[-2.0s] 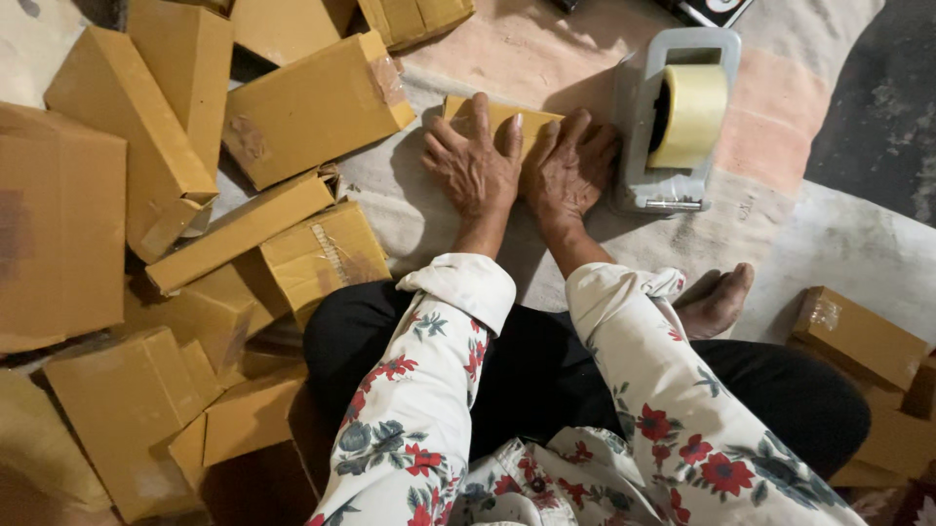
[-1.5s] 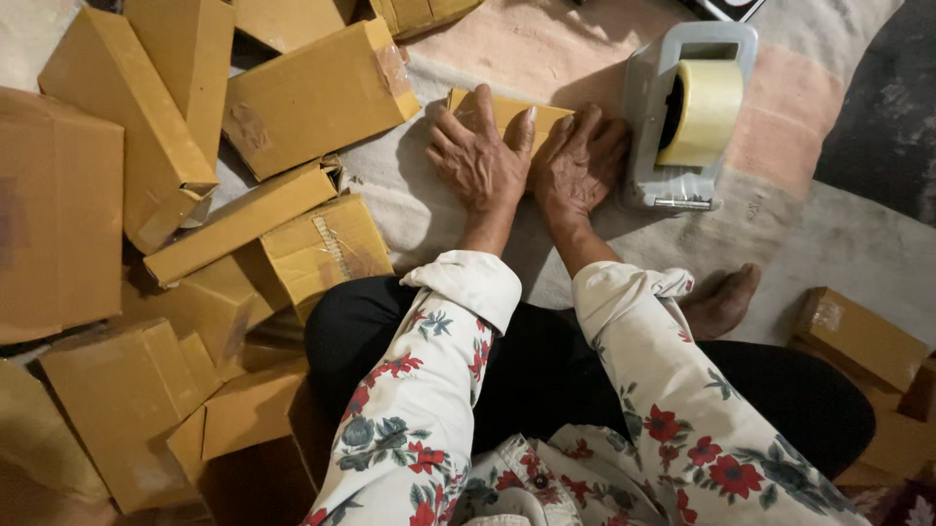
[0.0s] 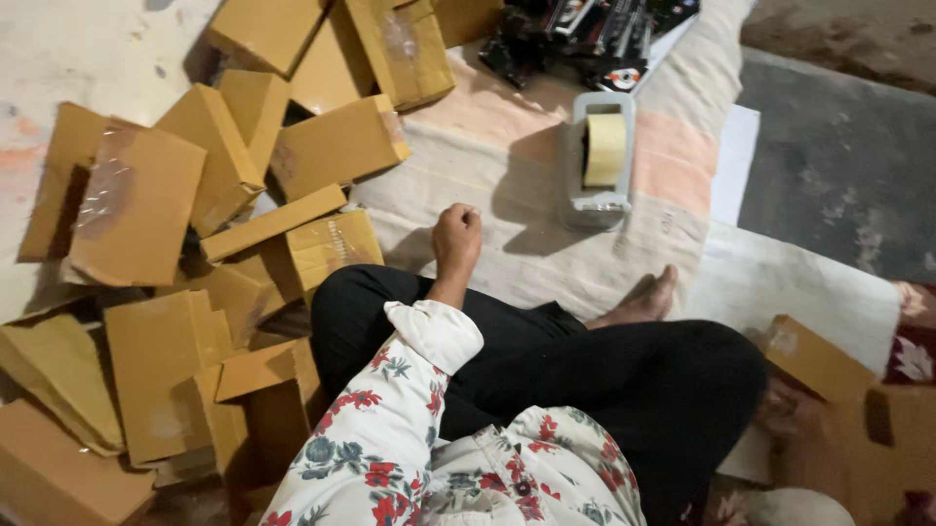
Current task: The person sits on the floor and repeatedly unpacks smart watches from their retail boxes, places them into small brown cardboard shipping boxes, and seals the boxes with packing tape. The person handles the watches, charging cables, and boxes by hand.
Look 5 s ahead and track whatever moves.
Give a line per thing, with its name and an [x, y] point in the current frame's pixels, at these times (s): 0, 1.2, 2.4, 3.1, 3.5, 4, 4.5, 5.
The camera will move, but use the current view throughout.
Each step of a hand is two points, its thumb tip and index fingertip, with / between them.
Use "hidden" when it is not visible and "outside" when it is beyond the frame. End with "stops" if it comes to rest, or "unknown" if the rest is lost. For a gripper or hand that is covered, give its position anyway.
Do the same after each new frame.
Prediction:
small sealed brown cardboard box: [863, 460] hidden hidden hidden [825, 399] hidden hidden hidden
brown cardboard box with open end flaps: [465, 19] [463, 24] [396, 143] stops
smart watch box lid: hidden hidden hidden [474, 119] [492, 169] [505, 174] [480, 160] [486, 161]
white watch box tray: hidden hidden hidden hidden hidden [512, 180] [515, 195] [530, 172]
left hand: [475, 209]/[472, 211] [422, 34]/[427, 17] unknown
right hand: [857, 377]/[857, 374] [514, 276]/[516, 265] [515, 251]/[520, 241] [464, 242]/[455, 234] [521, 217]/[521, 207] [507, 212]/[509, 208] [542, 224]/[532, 228] [529, 215]/[544, 201]

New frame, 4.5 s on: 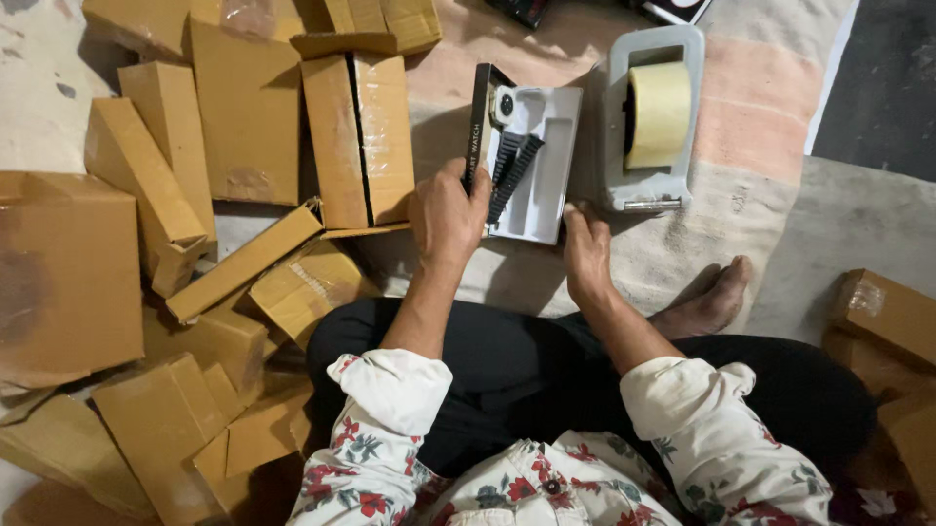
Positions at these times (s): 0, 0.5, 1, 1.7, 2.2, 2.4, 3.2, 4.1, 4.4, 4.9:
smart watch box lid: [481, 139] [489, 137] [491, 96] [435, 80] [452, 101] stops
white watch box tray: [532, 164] [554, 149] [633, 108] [518, 148] [502, 158] [507, 156] [508, 170] [335, 148] [372, 150] [403, 154]
smart watch body: [503, 105] [503, 105] [503, 105] [503, 105] [503, 105] [503, 105] [503, 105] [503, 105] [428, 194] [431, 215]
white charging cable: hidden hidden [597, 146] [502, 192] [510, 202] [519, 198] [514, 201] [372, 175] [400, 188] [422, 198]
left hand: [482, 165]/[472, 180] [481, 180]/[459, 164] [470, 160]/[445, 143] [441, 143]/[451, 111] [462, 149]/[496, 134] [472, 150]/[502, 139] [462, 142]/[500, 136] [259, 168]/[259, 133] [297, 149]/[323, 110] [341, 130]/[397, 147]
right hand: [569, 205]/[556, 204] [554, 212]/[574, 191] [641, 194]/[661, 170] [549, 212]/[559, 186] [524, 226]/[537, 211] [525, 223]/[537, 213] [528, 228]/[533, 217] [562, 203]/[558, 188] [546, 177]/[552, 137] [533, 186]/[538, 159]

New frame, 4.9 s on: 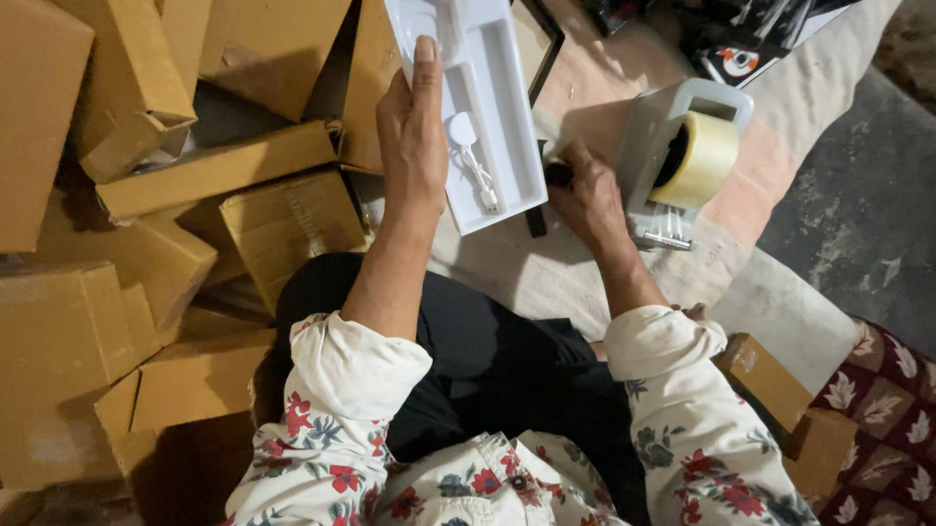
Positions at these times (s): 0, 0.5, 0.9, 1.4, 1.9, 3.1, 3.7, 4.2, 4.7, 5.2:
white watch box tray: [468, 105] [545, 175] [559, 191] [557, 196] [554, 189] [547, 188] [551, 186] [549, 187] [553, 187] [564, 190]
smart watch body: [557, 174] [630, 213] [633, 220] [651, 243] [674, 259] [669, 268] [626, 246] [622, 221] [649, 203] [646, 213]
white charging cable: [471, 158] [519, 219] [527, 228] [532, 229] [528, 223] [525, 224] [528, 218] [523, 220] [527, 220] [537, 224]
left hand: [420, 54]/[455, 95] [543, 120]/[527, 162] [565, 136]/[537, 173] [564, 133]/[543, 172] [558, 130]/[537, 171] [553, 131]/[541, 169] [556, 124]/[535, 170] [552, 126]/[534, 168] [557, 124]/[543, 164] [568, 130]/[550, 169]
right hand: [548, 182]/[561, 157] [706, 191]/[623, 194] [675, 193]/[627, 188] [675, 202]/[641, 210] [702, 198]/[652, 236] [723, 208]/[609, 243] [627, 233]/[600, 236] [636, 217]/[615, 181] [720, 208]/[662, 171] [676, 198]/[612, 186]

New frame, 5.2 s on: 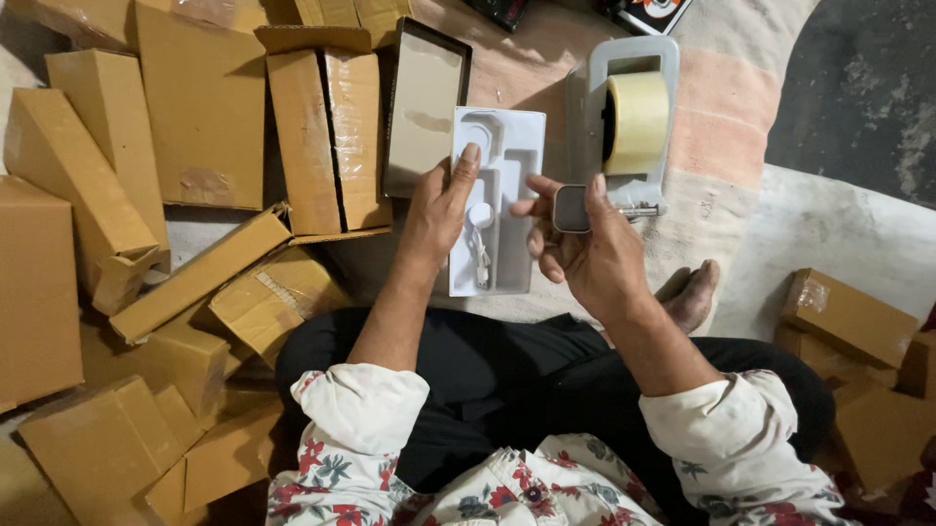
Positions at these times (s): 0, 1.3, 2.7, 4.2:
white watch box tray: [496, 202] [529, 248] [382, 152] [415, 144]
smart watch body: [572, 207] [530, 180] [322, 102] [364, 91]
black watch strap: hidden [467, 178] [523, 205] [458, 157]
white charging cable: [480, 243] [515, 283] [402, 203] [429, 194]
left hand: [471, 148]/[483, 182] [515, 195]/[538, 213] [329, 120]/[360, 127] [376, 115]/[394, 151]
right hand: [597, 184]/[539, 186] [533, 208]/[556, 156] [508, 198]/[525, 182] [535, 181]/[546, 194]

